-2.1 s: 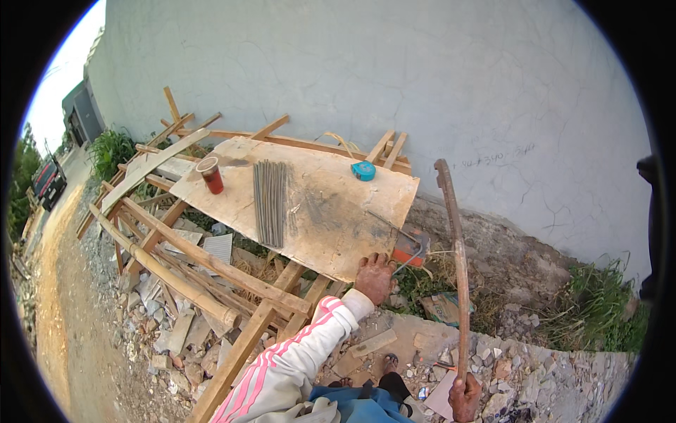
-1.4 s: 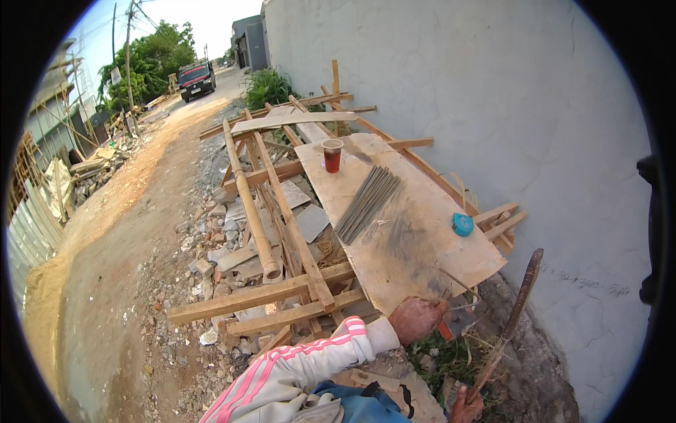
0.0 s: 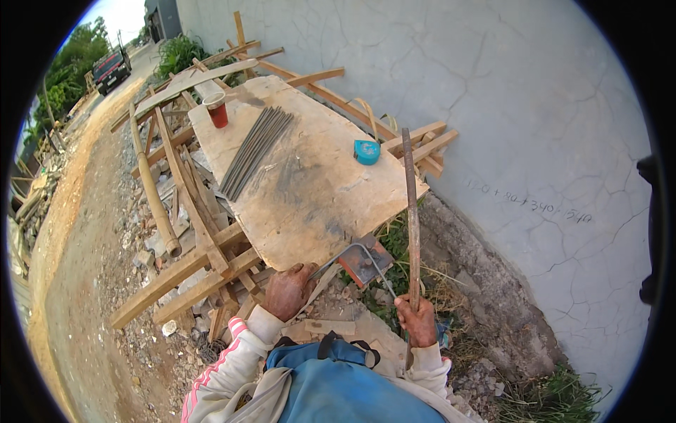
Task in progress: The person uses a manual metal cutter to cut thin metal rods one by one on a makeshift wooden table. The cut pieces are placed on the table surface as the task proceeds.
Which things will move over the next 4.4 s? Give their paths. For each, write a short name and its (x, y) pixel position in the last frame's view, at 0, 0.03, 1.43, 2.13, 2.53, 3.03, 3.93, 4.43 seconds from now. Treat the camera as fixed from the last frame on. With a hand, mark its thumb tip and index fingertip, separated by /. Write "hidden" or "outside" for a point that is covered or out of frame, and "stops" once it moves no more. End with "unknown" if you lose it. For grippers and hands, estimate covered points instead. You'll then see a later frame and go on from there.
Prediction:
long rusty metal bending bar: (414, 243) (414, 243) (419, 258) (387, 325) (373, 330) (362, 331) (364, 327) (360, 325)
left hand: (315, 281)/(314, 270) (313, 283)/(312, 272) (296, 287)/(298, 277) (301, 292)/(306, 283) (306, 294)/(310, 284) (304, 288)/(309, 279) (308, 282)/(309, 273) (306, 282)/(309, 273)
right hand: (397, 300)/(397, 302) (396, 300)/(397, 303) (393, 310)/(395, 314) (385, 390)/(391, 397) (375, 393)/(379, 403) (352, 393)/(358, 402) (351, 384)/(357, 395) (347, 387)/(353, 395)

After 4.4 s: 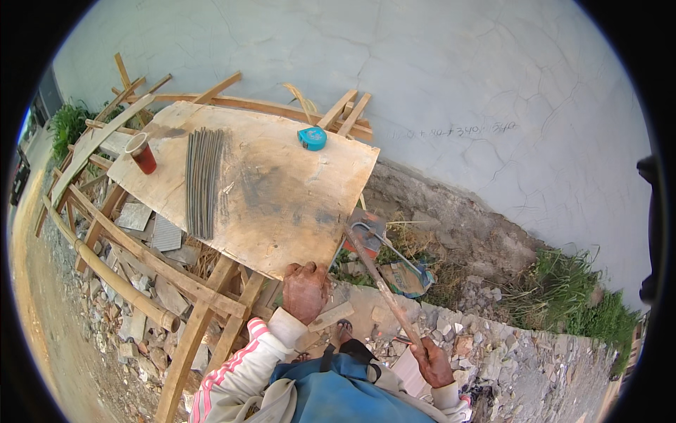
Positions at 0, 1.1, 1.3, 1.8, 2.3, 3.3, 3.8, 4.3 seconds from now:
long rusty metal bending bar: (387, 293) (377, 300) (386, 285) (404, 210) (369, 203) (424, 228) (417, 235) (409, 242)
left hand: (324, 282)/(323, 273) (317, 272)/(317, 262) (317, 273)/(317, 262) (314, 275)/(313, 269) (322, 263)/(319, 254) (338, 240)/(339, 227) stops
right hand: (412, 347)/(418, 350) (393, 358)/(400, 359) (408, 350)/(416, 351) (418, 261)/(419, 262) (390, 261)/(388, 262) (435, 255)/(435, 252) (425, 264)/(430, 250) (442, 256)/(447, 256)

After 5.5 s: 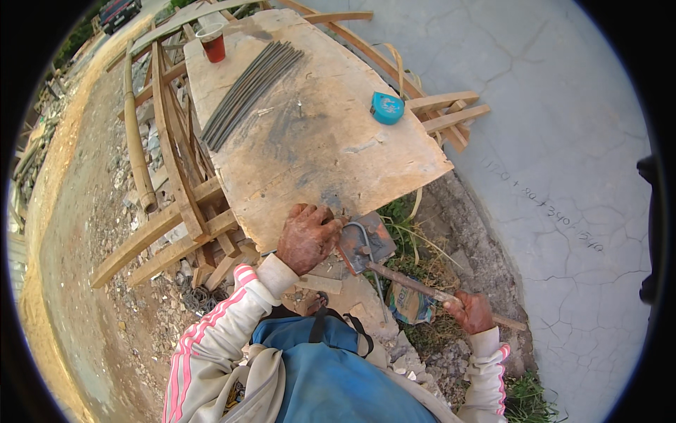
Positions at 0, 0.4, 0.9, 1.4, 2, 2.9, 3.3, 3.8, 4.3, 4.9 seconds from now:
long rusty metal bending bar: (444, 297) (446, 291) (447, 293) (423, 323) (421, 307) (422, 314) (424, 310) (423, 318) (397, 342) (388, 360)
bent thin metal rod: (361, 226) (363, 227) (363, 227) (366, 225) (375, 222) (369, 223) (366, 223) (369, 224) (375, 228) (379, 234)
left hand: (335, 235)/(345, 222) (335, 235)/(346, 221) (335, 232)/(344, 220) (341, 226)/(346, 218) (353, 223)/(362, 213) (342, 216)/(347, 210) (342, 220)/(348, 211) (345, 220)/(352, 212) (351, 223)/(356, 218) (354, 225)/(359, 217)
right hand: (444, 304)/(458, 309) (444, 298)/(459, 302) (442, 299)/(458, 303) (417, 324)/(428, 338) (428, 344)/(434, 357) (443, 390)/(450, 397) (447, 388)/(456, 400) (436, 396)/(443, 403) outside outside

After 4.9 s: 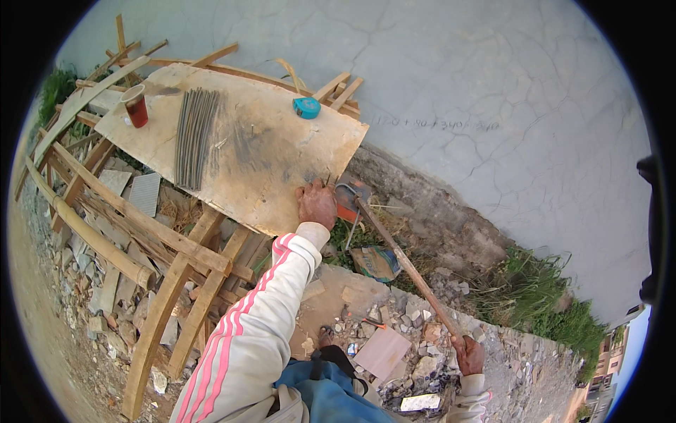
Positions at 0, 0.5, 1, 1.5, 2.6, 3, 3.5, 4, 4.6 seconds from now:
long rusty metal bending bar: (414, 275) (411, 278) (400, 293) (397, 282) (382, 283) (399, 226) (419, 217) (379, 263) (386, 266)
bent thin metal rod: (352, 189) (352, 191) (352, 191) (352, 191) (352, 189) (345, 189) (338, 188) (340, 190) (344, 189)
right hand: (453, 338)/(460, 350) (454, 344)/(459, 359) (425, 362)/(430, 379) (428, 353)/(433, 367) (397, 357)/(403, 368) (412, 317)/(412, 325) (422, 252)/(421, 259) (408, 296)/(405, 309) (406, 297)/(405, 316)

